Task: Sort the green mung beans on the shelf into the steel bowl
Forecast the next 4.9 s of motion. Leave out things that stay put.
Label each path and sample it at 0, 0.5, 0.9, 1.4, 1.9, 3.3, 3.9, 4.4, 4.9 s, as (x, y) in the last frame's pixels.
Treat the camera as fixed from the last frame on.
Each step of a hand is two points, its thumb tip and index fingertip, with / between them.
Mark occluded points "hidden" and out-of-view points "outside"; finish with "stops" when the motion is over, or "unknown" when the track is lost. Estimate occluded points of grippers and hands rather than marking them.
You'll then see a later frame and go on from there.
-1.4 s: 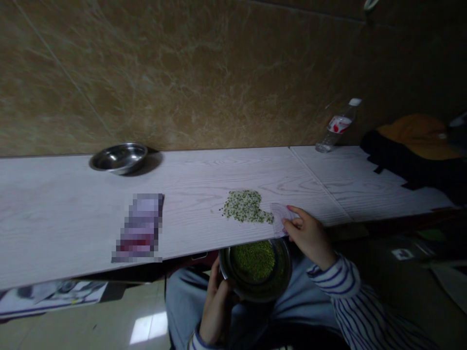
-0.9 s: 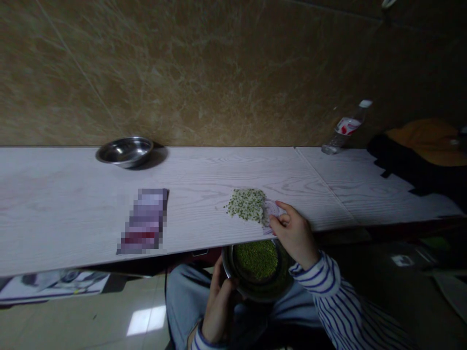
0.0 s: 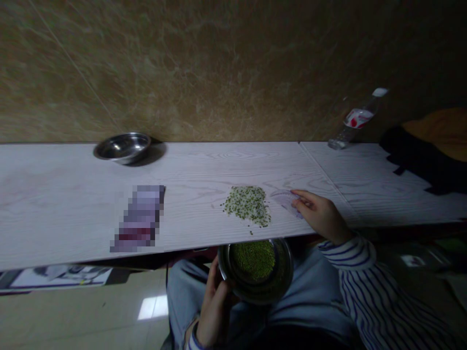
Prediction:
clear plastic scraper: (287, 202) (279, 205) (274, 208) (271, 211) (270, 214) (268, 221) (264, 224) (260, 214) (260, 216)
left hand: (231, 272)/(222, 252) (232, 276)/(223, 254) (233, 276)/(224, 255) (233, 279)/(223, 255) (236, 280)/(225, 255) (234, 281)/(222, 256) stops
right hand: (294, 201)/(289, 192) (284, 204)/(278, 196) (280, 207)/(272, 199) (276, 210)/(268, 200) (278, 213)/(269, 204) (279, 218)/(267, 213) (277, 220)/(264, 216) (272, 212)/(259, 207) (271, 213)/(259, 208)

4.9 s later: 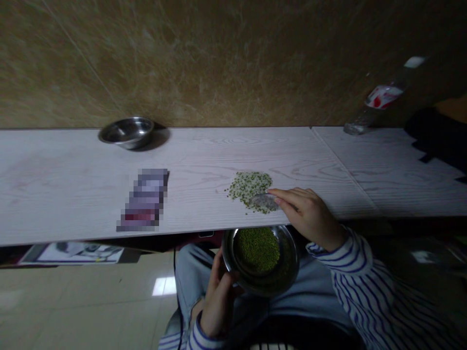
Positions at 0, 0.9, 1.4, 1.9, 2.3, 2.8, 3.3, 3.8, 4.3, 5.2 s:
clear plastic scraper: (266, 201) (285, 210) (282, 211) (284, 211) (285, 211) (281, 212) (278, 212) (274, 212) (268, 219) (267, 201)
right hand: (277, 199)/(264, 193) (300, 206)/(287, 202) (296, 207)/(284, 203) (299, 207)/(287, 204) (301, 208)/(288, 204) (297, 209)/(283, 205) (294, 209)/(281, 205) (287, 209)/(274, 205) (283, 215)/(269, 212) (281, 199)/(269, 193)

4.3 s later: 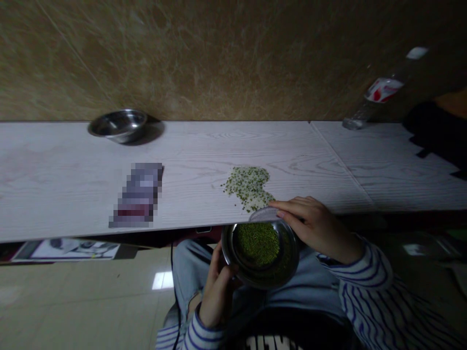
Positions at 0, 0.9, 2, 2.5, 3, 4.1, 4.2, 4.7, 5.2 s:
clear plastic scraper: (264, 214) (264, 196) (267, 187) (262, 187) (261, 192) (268, 204) (267, 207) (259, 197) (271, 198)
right hand: (280, 210)/(265, 207) (278, 194)/(266, 188) (280, 185)/(269, 177) (274, 186)/(262, 178) (274, 191)/(263, 184) (281, 201)/(268, 196) (280, 204)/(267, 198) (272, 196)/(260, 189) (284, 195)/(273, 189)

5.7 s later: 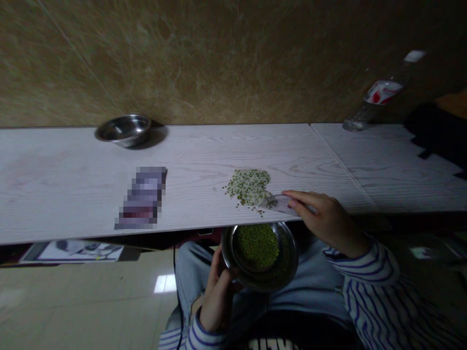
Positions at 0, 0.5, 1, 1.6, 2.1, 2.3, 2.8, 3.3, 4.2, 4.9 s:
clear plastic scraper: (278, 202) (272, 206) (271, 209) (269, 204) (266, 200) (266, 200) (263, 205) (273, 207) (264, 205) (260, 207)
right hand: (291, 200)/(279, 194) (288, 202)/(275, 198) (286, 206)/(273, 201) (284, 202)/(271, 197) (281, 199)/(269, 192) (281, 199)/(268, 193) (278, 203)/(265, 196) (287, 204)/(276, 198) (279, 203)/(267, 195) (275, 205)/(262, 198)

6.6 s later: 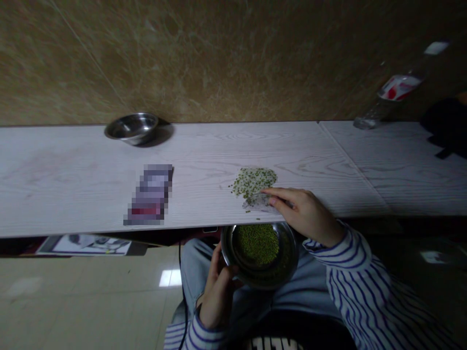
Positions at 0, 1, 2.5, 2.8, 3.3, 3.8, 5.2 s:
steel bowl of green mung beans: (259, 253) (260, 252) (255, 253) (253, 253) (249, 252) (253, 252) (261, 259)
clear plastic scraper: (258, 201) (263, 199) (256, 200) (250, 198) (243, 202) (259, 202) (288, 203)
left hand: (234, 261)/(224, 237) (235, 261)/(226, 238) (231, 260)/(220, 238) (229, 261)/(217, 237) (226, 261)/(215, 236) (229, 259)/(220, 235) (235, 275)/(227, 248)
right hand: (272, 199)/(259, 191) (276, 199)/(264, 192) (269, 196)/(256, 189) (265, 195)/(250, 189) (254, 196)/(239, 192) (271, 200)/(260, 191) (302, 206)/(291, 194)

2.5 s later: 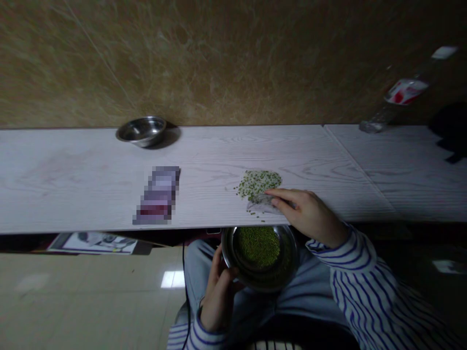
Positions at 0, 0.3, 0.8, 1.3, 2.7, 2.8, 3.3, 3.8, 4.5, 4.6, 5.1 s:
steel bowl of green mung beans: (259, 256) (257, 255) (253, 254) (257, 254) (265, 262) (270, 262) (272, 252) (274, 248) (283, 251) stops
clear plastic scraper: (260, 202) (254, 200) (248, 204) (264, 204) (293, 206) (299, 202) (286, 177) (285, 176) (296, 203) (293, 201) (274, 191)
left hand: (235, 262)/(224, 239) (233, 262)/(221, 238) (230, 262)/(219, 238) (234, 261)/(225, 236) (239, 277)/(231, 250) (241, 272)/(234, 248) (253, 267)/(238, 246) (255, 261)/(243, 243) (262, 263)/(248, 242) (262, 263)/(247, 242) (257, 263)/(246, 242)
right hand: (274, 199)/(261, 191) (269, 197)/(255, 191) (259, 198)/(244, 194) (276, 202)/(264, 194) (307, 209)/(296, 197) (313, 205)/(301, 191) (299, 174)/(290, 166) (295, 178)/(289, 165) (308, 198)/(295, 195) (303, 195)/(290, 192) (283, 184)/(272, 181)

